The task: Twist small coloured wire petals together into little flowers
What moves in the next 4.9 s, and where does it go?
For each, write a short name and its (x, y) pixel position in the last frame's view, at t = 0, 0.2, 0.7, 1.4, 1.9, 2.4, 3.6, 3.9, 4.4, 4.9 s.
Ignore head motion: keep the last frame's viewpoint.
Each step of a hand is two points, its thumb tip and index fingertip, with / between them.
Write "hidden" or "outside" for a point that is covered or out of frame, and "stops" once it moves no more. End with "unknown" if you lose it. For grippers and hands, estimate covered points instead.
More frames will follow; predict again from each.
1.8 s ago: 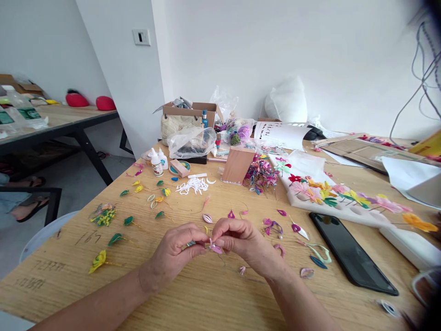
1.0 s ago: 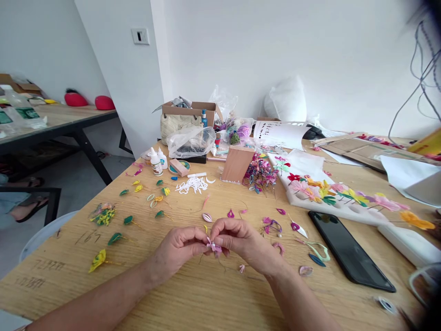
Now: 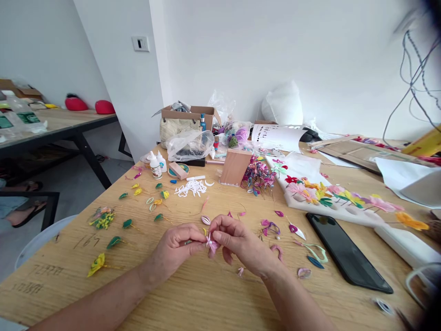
pink wire flower: (212, 244) (203, 227) (203, 229) (203, 233) (197, 219) (203, 228) (200, 214) (198, 220) (201, 237) (211, 255)
left hand: (208, 246)/(211, 247) (198, 230)/(201, 232) (203, 237)/(209, 245) (201, 234)/(207, 240) (194, 224)/(198, 228) (198, 231)/(202, 237) (199, 220)/(199, 223) (198, 222)/(197, 224) (202, 239)/(199, 239) (212, 255)/(210, 254)
right hand: (212, 233)/(212, 234) (210, 231)/(212, 237) (208, 247)/(207, 259) (207, 246)/(208, 259) (204, 244)/(205, 257) (210, 230)/(212, 243) (204, 246)/(207, 262) (206, 241)/(214, 256) (217, 225)/(212, 228) (208, 243)/(213, 247)

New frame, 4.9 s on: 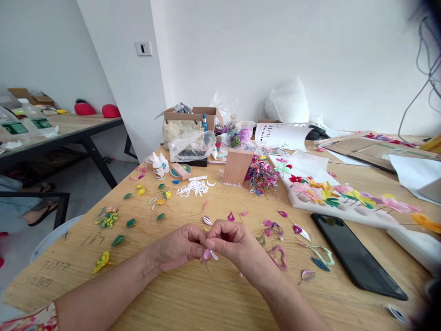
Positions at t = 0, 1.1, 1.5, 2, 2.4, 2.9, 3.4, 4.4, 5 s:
pink wire flower: (209, 254) (205, 241) (201, 242) (198, 245) (199, 245) (201, 244) (203, 233) (199, 213) (202, 215)
light pink wire petal: hidden hidden hidden hidden hidden hidden (310, 194) (231, 215) hidden
left hand: (211, 254)/(209, 253) (206, 243)/(205, 245) (200, 242)/(198, 241) (199, 246)/(193, 245) unknown
right hand: (206, 242)/(212, 246) (208, 242)/(212, 249) (243, 221)/(246, 232) (349, 215)/(345, 213) (323, 255)/(311, 253) (309, 232)/(308, 239) (301, 202)/(302, 202) (229, 218)/(230, 213) (214, 223)/(215, 230)

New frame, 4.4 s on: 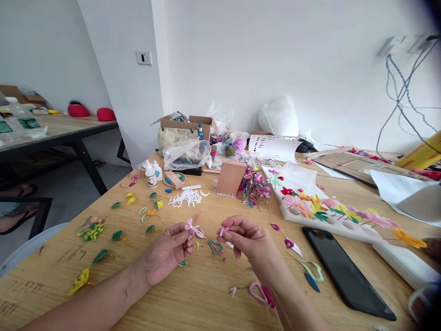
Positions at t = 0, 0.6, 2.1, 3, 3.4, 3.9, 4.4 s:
pink wire flower: (191, 227) (193, 229) (197, 236) (197, 236) (197, 236) (193, 228) (210, 276)
left hand: (190, 235)/(188, 232) (193, 234)/(193, 234) (198, 241)/(201, 241) (197, 240)/(203, 239) (197, 241)/(199, 244) (193, 232)/(196, 233) (205, 270)/(214, 279)
right hand: (221, 233)/(222, 228) (206, 238)/(206, 245) (207, 241)/(204, 249) (205, 245)/(204, 253) (205, 242)/(203, 245) (204, 248)/(202, 257) (208, 242)/(207, 254)

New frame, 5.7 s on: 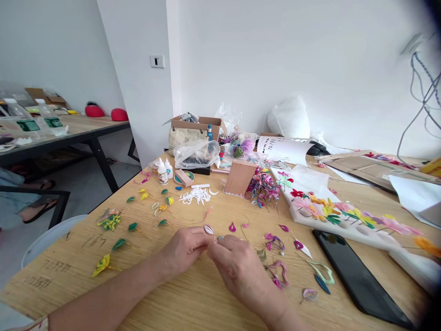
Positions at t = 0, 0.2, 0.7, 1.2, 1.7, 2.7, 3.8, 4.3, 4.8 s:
pink wire flower: (222, 267) (222, 267) (213, 237) (205, 224) (222, 268) (214, 236) (208, 229) (215, 243) (217, 252)
left hand: (211, 244)/(217, 253) (216, 261)/(222, 271) (210, 241)/(215, 247) (202, 228)/(206, 233) (218, 262)/(222, 271) (209, 239)/(214, 241) (206, 233)/(210, 235) (213, 243)/(212, 244) (214, 249)/(220, 254)
right hand: (216, 251)/(214, 265) (220, 237)/(221, 251) (214, 254)/(213, 268) (213, 243)/(215, 258) (219, 240)/(221, 255) (219, 234)/(218, 246) (210, 253)/(209, 266) (218, 235)/(217, 246) (219, 242)/(218, 254)

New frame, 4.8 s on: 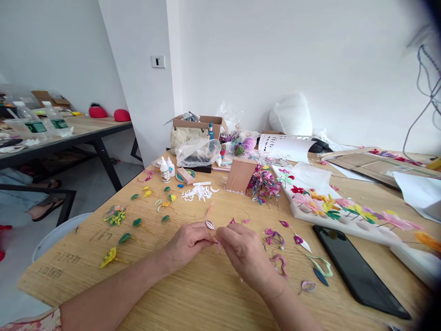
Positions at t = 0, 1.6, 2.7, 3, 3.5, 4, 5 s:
pink wire flower: (217, 245) (205, 217) (203, 218) (202, 218) (202, 215) (207, 220) (209, 224)
left hand: (215, 242)/(220, 247) (204, 222)/(204, 221) unknown
right hand: (220, 235)/(218, 247) (211, 237)/(216, 249) (215, 253)/(212, 246) (209, 256)/(215, 220) (194, 219)/(201, 221) (204, 220)/(207, 223) (207, 222)/(208, 229)

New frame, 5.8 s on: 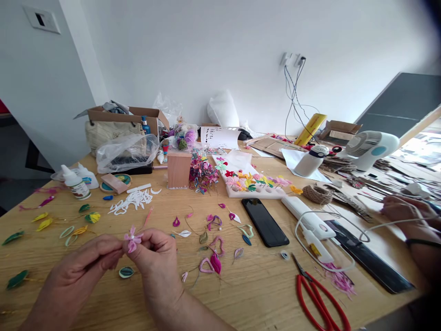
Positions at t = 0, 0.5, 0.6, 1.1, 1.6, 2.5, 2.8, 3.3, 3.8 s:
pink wire flower: (132, 240) (134, 238) (141, 233) (147, 227) (159, 218) (163, 226) (157, 229) (151, 223) (147, 224)
right hand: (122, 245)/(131, 249) (123, 243)/(132, 242) (125, 242)/(133, 243) (139, 233)/(147, 237) (153, 222)/(162, 227) (157, 233)/(162, 232) (153, 237)/(160, 234) (156, 225)/(160, 228) (151, 230)/(155, 229)

